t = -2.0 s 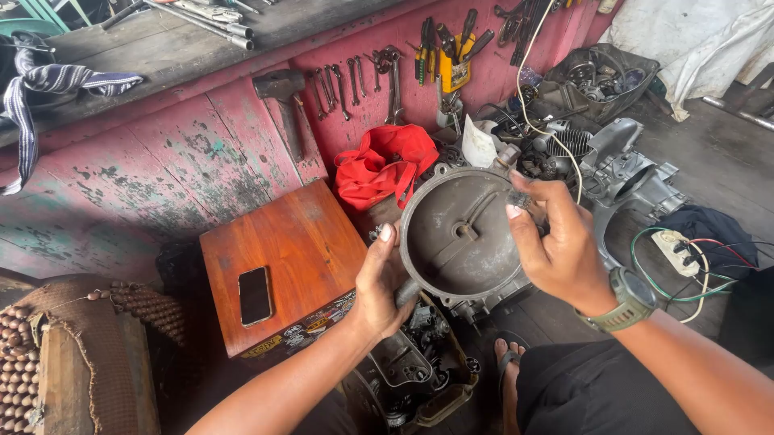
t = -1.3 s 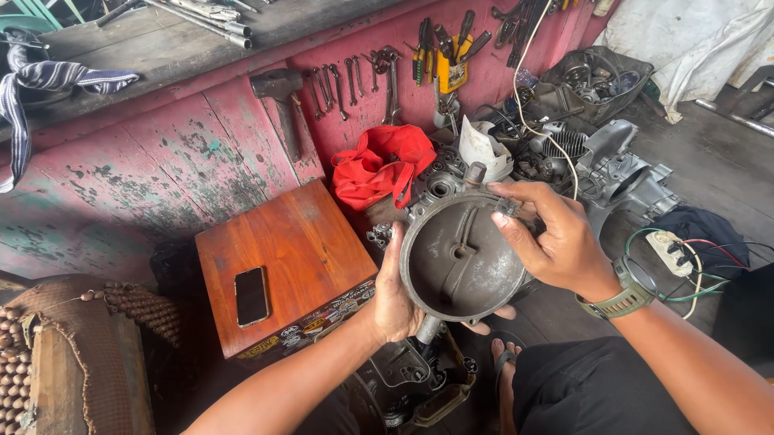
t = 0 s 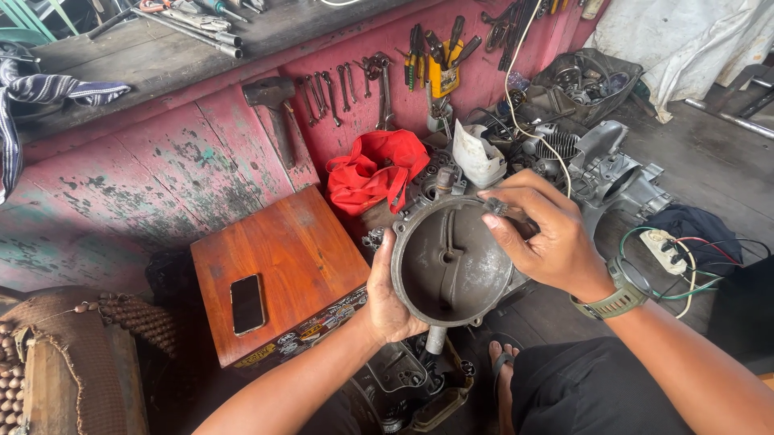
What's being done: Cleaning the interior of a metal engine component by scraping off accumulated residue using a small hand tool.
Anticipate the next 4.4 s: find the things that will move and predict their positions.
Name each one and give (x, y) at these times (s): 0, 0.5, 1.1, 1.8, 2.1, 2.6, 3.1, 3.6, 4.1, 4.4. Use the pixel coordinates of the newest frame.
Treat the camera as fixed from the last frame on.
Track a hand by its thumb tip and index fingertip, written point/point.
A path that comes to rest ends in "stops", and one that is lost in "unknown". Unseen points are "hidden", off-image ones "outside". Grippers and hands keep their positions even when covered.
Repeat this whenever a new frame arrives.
dirty toothbrush with blue-tipped handle: (513, 214) (525, 198) (520, 204) (515, 208) (493, 227) (486, 231) (488, 227) (481, 245) (488, 232) (486, 242)
left hand: (382, 238)/(463, 238) (386, 221)/(454, 205) (388, 222)/(459, 210) (388, 220)/(457, 210) (399, 223)/(468, 215) (403, 221)/(458, 224) (409, 220)/(467, 223) (419, 221)/(473, 227) (414, 219)/(483, 243) (420, 222)/(480, 229)
right hand: (484, 209)/(483, 197) (529, 208)/(534, 193) (523, 211)/(523, 199) (519, 215)/(514, 202) (493, 231)/(479, 228) (487, 236)/(485, 233) (490, 233)/(499, 241) (481, 250)/(494, 257) (493, 237)/(504, 249) (490, 251)/(495, 256)

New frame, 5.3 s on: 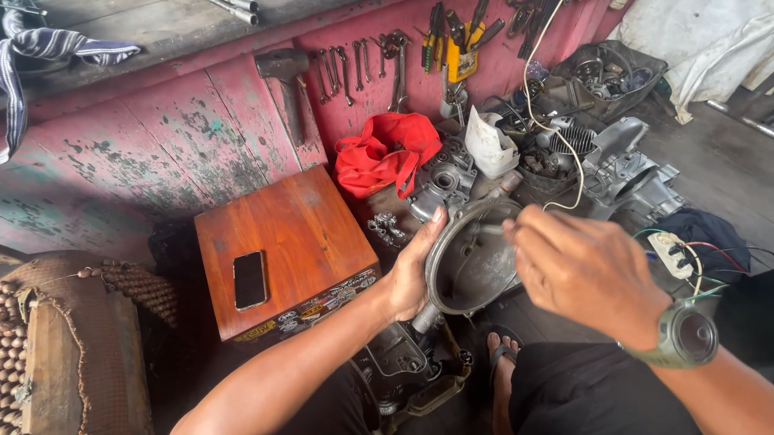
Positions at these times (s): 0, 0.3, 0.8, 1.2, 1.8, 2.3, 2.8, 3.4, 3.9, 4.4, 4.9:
dirty toothbrush with blue-tipped handle: (509, 231) (505, 245) (519, 258) (520, 226) (515, 231) (502, 247) (518, 229) (511, 247) (533, 228) (532, 237) (529, 247)
left hand: (440, 209)/(499, 215) (443, 212)/(495, 216) (429, 207)/(485, 204) (425, 205)/(491, 227) (432, 204)/(494, 213) (433, 205)/(492, 212) (416, 201)/(470, 204) (428, 203)/(492, 216) (413, 199)/(480, 203) (399, 199)/(461, 200) (402, 217)/(452, 211)
right hand: (518, 241)/(524, 246) (509, 249)/(521, 259) (524, 270)/(525, 273) (529, 236)/(526, 233) (510, 242)/(515, 237) (497, 260)/(501, 255) (531, 238)/(523, 234) (519, 248)/(536, 264) (543, 235)/(540, 238) (547, 241)/(542, 245) (539, 252)/(551, 265)

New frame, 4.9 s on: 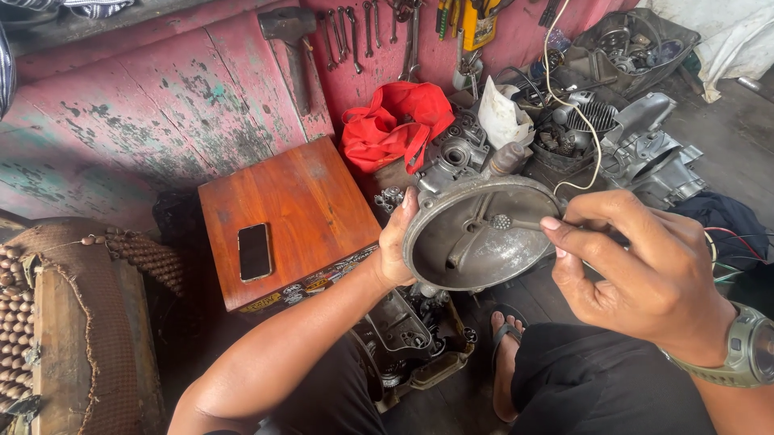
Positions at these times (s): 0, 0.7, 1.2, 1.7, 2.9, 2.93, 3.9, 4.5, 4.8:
round gray metal engine cover: (481, 231) (476, 226) (469, 218) (472, 215) (481, 224) (482, 223) (478, 205) (497, 209) (522, 171)
dirty toothbrush with blue-tipped handle: (550, 227) (499, 264) (499, 259) (496, 250) (526, 231) (526, 230) (563, 189) (562, 199) (594, 179)
left hand: (412, 191)/(466, 187) (406, 219)/(499, 178) (395, 213)/(492, 156) (405, 200)/(470, 177) (432, 170)/(491, 181) (432, 171)/(492, 185) (415, 161)/(484, 157) (434, 163)/(496, 170) (406, 164)/(488, 169)
right hand: (561, 232)/(572, 247) (510, 281)/(495, 268) (505, 273)/(495, 265) (500, 260)/(496, 261) (515, 245)/(495, 246) (512, 250)/(491, 250) (558, 196)/(543, 191) (543, 185)/(539, 159) (578, 153)/(570, 133)

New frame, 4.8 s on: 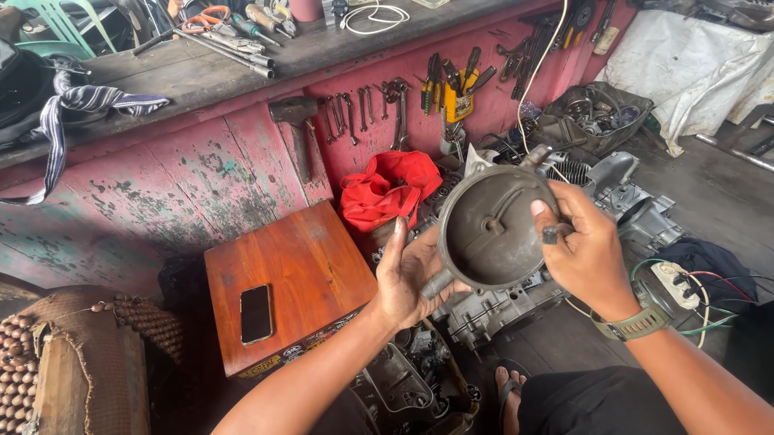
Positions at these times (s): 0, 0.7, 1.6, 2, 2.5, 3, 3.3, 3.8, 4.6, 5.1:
round gray metal engine cover: (498, 226) (497, 223) (479, 211) (481, 215) (482, 219) (485, 222) (498, 237) (503, 242) (493, 217) (491, 217)
dirty toothbrush with blue-tipped handle: (560, 231) (555, 231) (593, 177) (593, 187) (588, 191) (573, 199) (569, 187) (606, 204) (626, 214) (615, 208)
left hand: (397, 224)/(470, 226) (450, 239)/(468, 219) (451, 244)/(452, 218) (449, 246)/(453, 219) (448, 250)/(452, 224) (450, 250)/(455, 226) (465, 260)/(468, 218) (463, 260)/(467, 214) (377, 206)/(445, 207) (381, 217)/(452, 200)
right hand: (543, 209)/(534, 193) (546, 204)/(539, 187) (598, 185)/(612, 174) (590, 195)/(599, 178) (585, 196)/(590, 180) (569, 203)/(570, 162) (548, 201)/(550, 158) (563, 190)/(542, 198) (580, 191)/(559, 177) (574, 185)/(561, 172)

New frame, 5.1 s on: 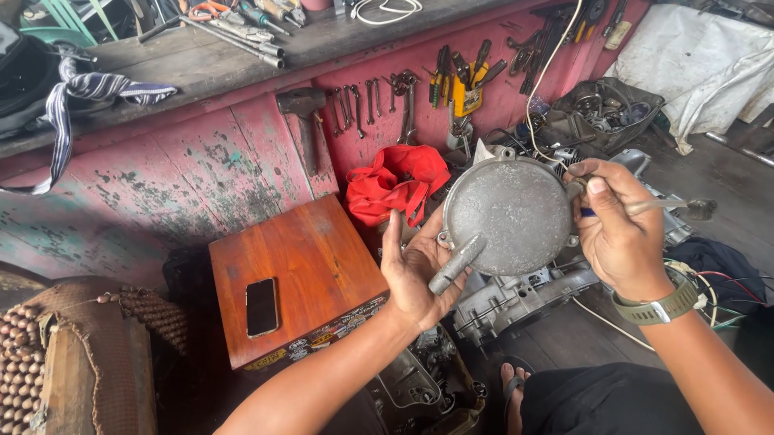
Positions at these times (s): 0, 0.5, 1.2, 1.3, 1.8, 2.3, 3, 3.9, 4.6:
round gray metal engine cover: (508, 215) (491, 216) (480, 216) (479, 218) (472, 219) (479, 230) (483, 236) (489, 237) (475, 237)
dirty toothbrush with blue-tipped handle: (636, 208) (612, 210) (589, 180) (589, 185) (563, 204) (546, 218) (545, 222) (546, 223) (519, 245)
left hand: (396, 213)/(468, 197) (381, 211)/(454, 206) (377, 209)/(441, 214) (376, 209)/(444, 210) (376, 214)/(436, 217) (385, 220)/(439, 219) (403, 230)/(452, 225) (415, 235)/(466, 223) (411, 219)/(464, 221)
right hand: (594, 183)/(581, 169) (572, 188)/(553, 175) (575, 181)/(570, 169) (568, 190)/(580, 165) (575, 214)/(576, 197) (553, 214)/(553, 216) (552, 218)/(550, 219) (553, 220)/(553, 220) (497, 250)/(513, 243)

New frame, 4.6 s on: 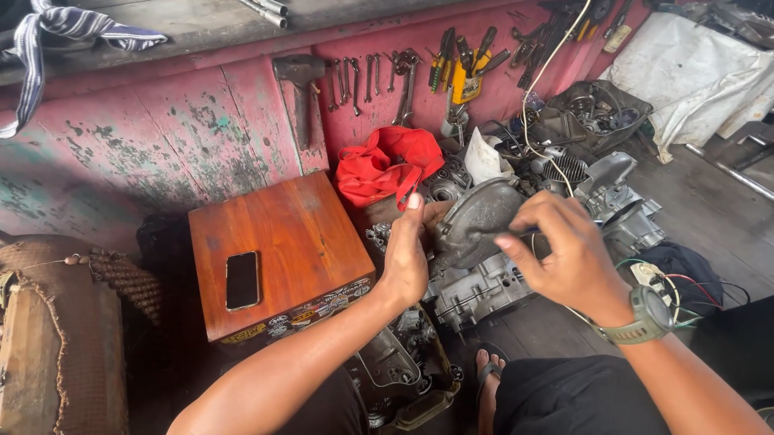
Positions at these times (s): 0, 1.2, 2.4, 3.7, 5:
round gray metal engine cover: (478, 222) (474, 233) (479, 249) (476, 247) (474, 246)
left hand: (416, 198)/(467, 205) (415, 197)/(459, 194) (405, 191)/(469, 203) stops
right hand: (499, 237)/(514, 232) (468, 247)/(490, 238) (480, 242)/(513, 233) (487, 230)/(521, 247) (488, 238)/(525, 243)

